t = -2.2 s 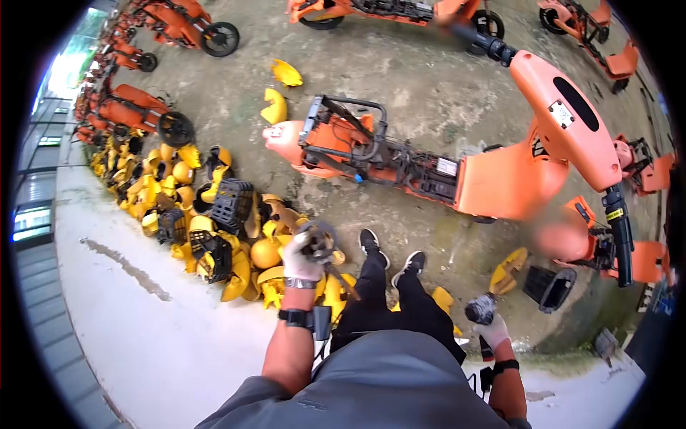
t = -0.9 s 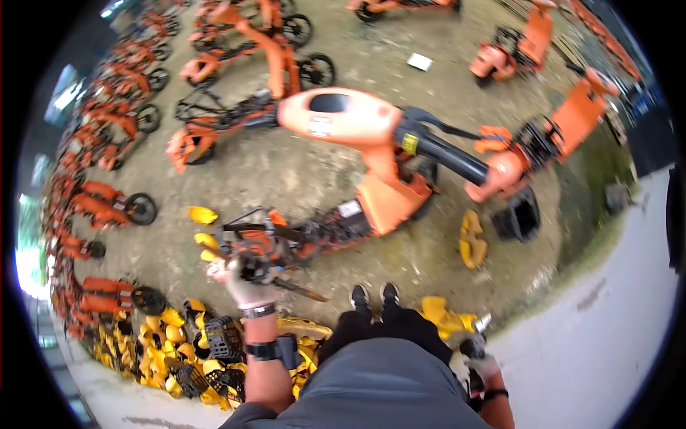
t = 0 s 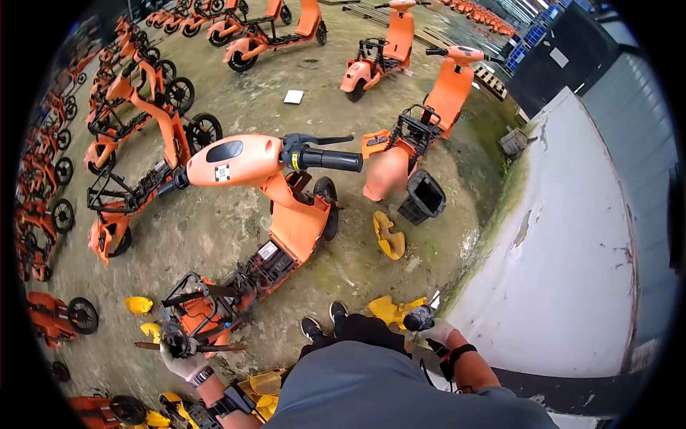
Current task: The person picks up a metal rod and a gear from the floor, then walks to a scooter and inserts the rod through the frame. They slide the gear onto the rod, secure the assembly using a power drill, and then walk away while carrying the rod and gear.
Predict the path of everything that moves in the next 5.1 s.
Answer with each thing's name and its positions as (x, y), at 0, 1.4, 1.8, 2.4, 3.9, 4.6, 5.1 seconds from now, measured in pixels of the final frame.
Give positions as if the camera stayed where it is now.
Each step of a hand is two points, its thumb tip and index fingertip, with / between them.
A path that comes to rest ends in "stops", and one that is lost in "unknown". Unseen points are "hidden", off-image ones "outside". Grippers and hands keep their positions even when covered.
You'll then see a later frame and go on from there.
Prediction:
metal rods with gears: (180, 343) hidden hidden (207, 328) (272, 376) (254, 350) (283, 303)
black power drill: (421, 321) hidden hidden hidden (274, 272) (278, 265) (278, 265)

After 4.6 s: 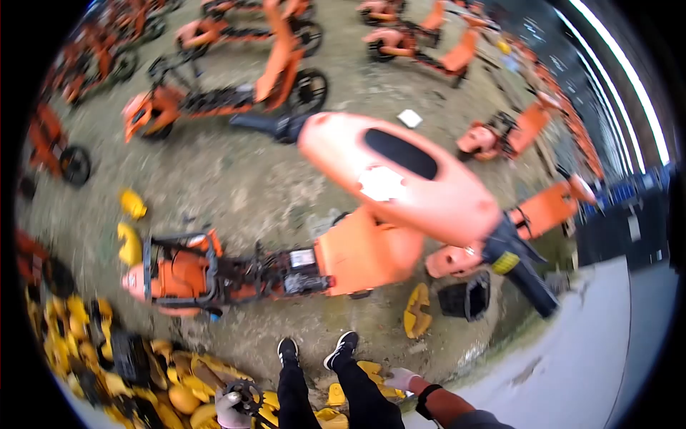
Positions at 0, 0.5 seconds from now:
metal rods with gears: (247, 399) (320, 374)
left hand: (238, 396)/(245, 388) (331, 372)/(330, 363)
right hand: (382, 383)/(387, 375) (424, 417)/(422, 414)

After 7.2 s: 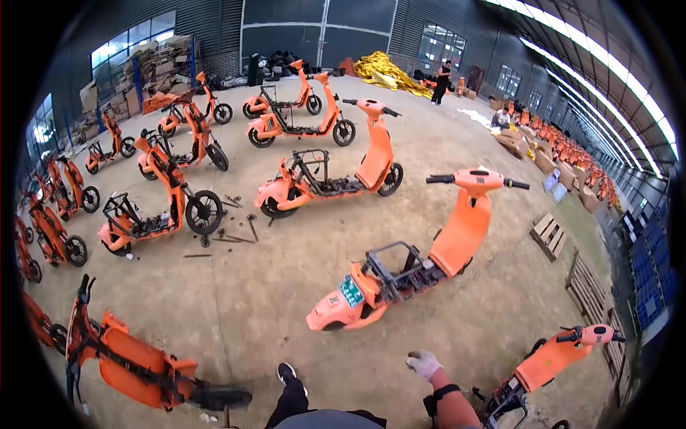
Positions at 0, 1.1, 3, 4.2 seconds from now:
left hand: (234, 422)/(238, 425) (202, 236)/(201, 238) (176, 251)/(176, 255) (309, 173)/(303, 177)
right hand: (407, 358)/(407, 356) (313, 252)/(312, 256) (264, 199)/(265, 204) (371, 184)/(370, 188)

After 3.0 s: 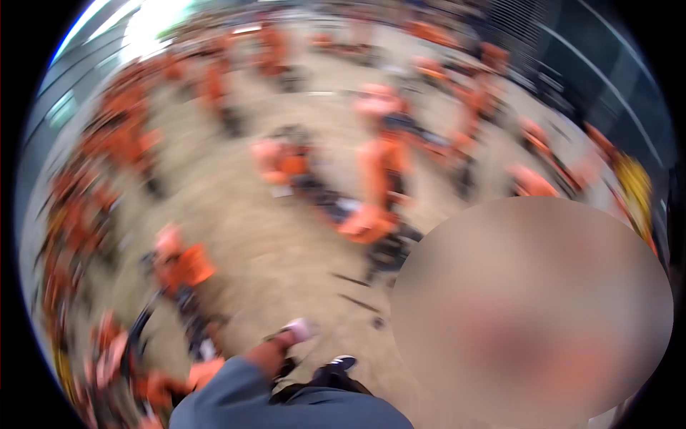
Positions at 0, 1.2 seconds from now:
left hand: (309, 340)/(305, 340) (515, 383)/(508, 381)

